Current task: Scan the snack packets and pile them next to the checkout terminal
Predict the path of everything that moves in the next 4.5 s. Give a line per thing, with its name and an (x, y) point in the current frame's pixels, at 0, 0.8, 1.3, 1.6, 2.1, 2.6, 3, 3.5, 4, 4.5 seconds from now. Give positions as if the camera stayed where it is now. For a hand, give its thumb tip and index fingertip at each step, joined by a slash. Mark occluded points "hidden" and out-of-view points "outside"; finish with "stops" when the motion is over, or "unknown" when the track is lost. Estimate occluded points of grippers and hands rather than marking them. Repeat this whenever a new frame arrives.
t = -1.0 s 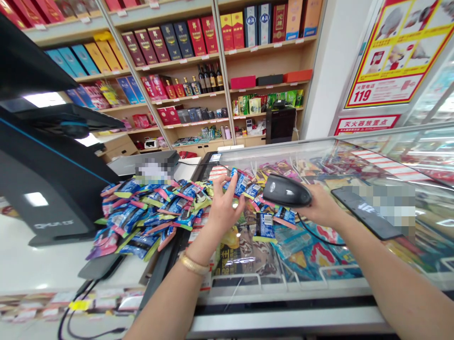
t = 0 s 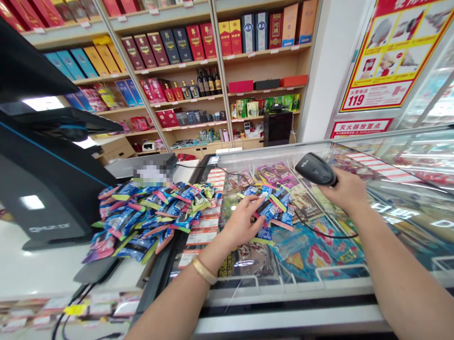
black handheld barcode scanner: (316, 171) (306, 177) (282, 197) (277, 203) (277, 202) (313, 173) (314, 173) (308, 177) (300, 181) (283, 197)
small blue snack packet: hidden hidden (224, 188) (230, 191) (231, 191) (259, 197) (248, 200) stops
blue and yellow-green snack packet: hidden hidden hidden hidden hidden hidden hidden hidden (203, 186) (219, 180)
left hand: (260, 216)/(267, 199) (193, 194)/(189, 182) (225, 193)/(222, 175) (230, 196)/(229, 178) (232, 197)/(229, 178) (257, 207)/(254, 185) (249, 202)/(244, 184) (202, 206)/(202, 189) (207, 187)/(205, 180) (224, 187)/(220, 177)
right hand: (314, 181)/(321, 178) (307, 188)/(307, 176) (282, 209)/(279, 199) (275, 218)/(278, 208) (277, 214)/(276, 205) (316, 185)/(316, 181) (314, 186)/(318, 181) (311, 188)/(309, 174) (304, 193)/(300, 185) (285, 207)/(281, 200)

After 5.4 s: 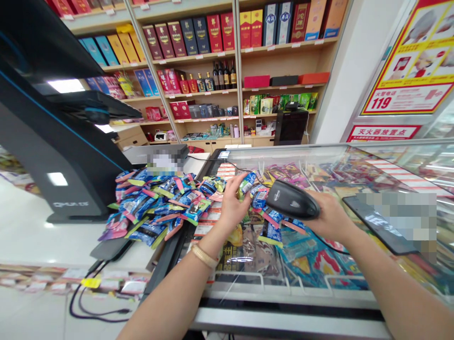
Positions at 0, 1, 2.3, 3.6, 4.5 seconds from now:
black handheld barcode scanner: (292, 201) (335, 175) (300, 194) (324, 178) (333, 176)
blue and yellow-green snack packet: (247, 185) (274, 199) stops
small blue snack packet: hidden hidden (241, 178) (263, 181) hidden
left hand: (246, 193)/(248, 174) (238, 184)/(235, 169) (244, 181)/(237, 169) (264, 197)/(267, 178) (232, 192)/(229, 177)
right hand: (290, 213)/(286, 198) (332, 188)/(339, 185) (302, 204)/(299, 196) (324, 190)/(324, 181) (331, 187)/(337, 183)

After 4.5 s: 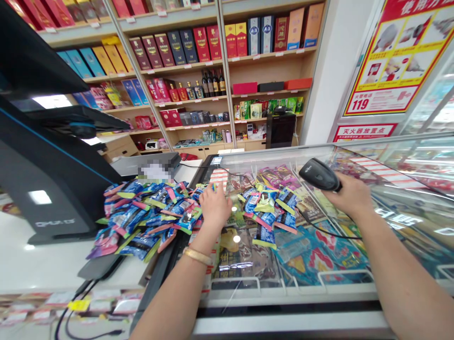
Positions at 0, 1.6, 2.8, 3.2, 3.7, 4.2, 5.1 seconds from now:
black handheld barcode scanner: (320, 176) (280, 204) (332, 172) (317, 177) (312, 179) (298, 190) (288, 196)
small blue snack packet: hidden (237, 187) (255, 193) hidden hidden hidden hidden
small blue snack packet: hidden (204, 192) (204, 192) (204, 192) (207, 190) (233, 188) (239, 189)
left hand: (226, 198)/(221, 183) (242, 199)/(234, 176) (256, 200)/(255, 180) (207, 197)/(204, 184) (210, 199)/(211, 187) (232, 189)/(227, 184) (239, 191)/(234, 184)
right hand: (318, 187)/(324, 182) (278, 221)/(280, 208) (331, 183)/(336, 180) (318, 189)/(320, 182) (314, 191)/(313, 180) (298, 201)/(297, 195) (291, 208)/(287, 200)

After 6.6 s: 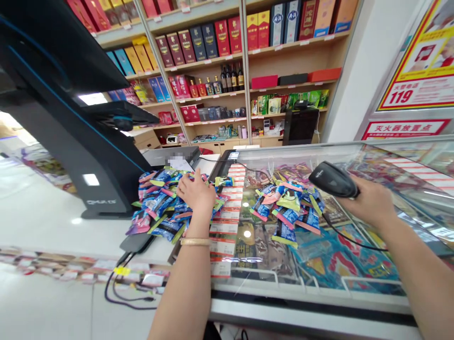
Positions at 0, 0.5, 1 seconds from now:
black handheld barcode scanner: (333, 180) (329, 183) (311, 197)
small blue snack packet: hidden (217, 174) (252, 181)
left hand: (208, 185)/(201, 171) (222, 176)/(216, 169) (245, 178)/(255, 181)
right hand: (335, 193)/(335, 183) (330, 195)/(332, 189) (315, 206)/(308, 195)

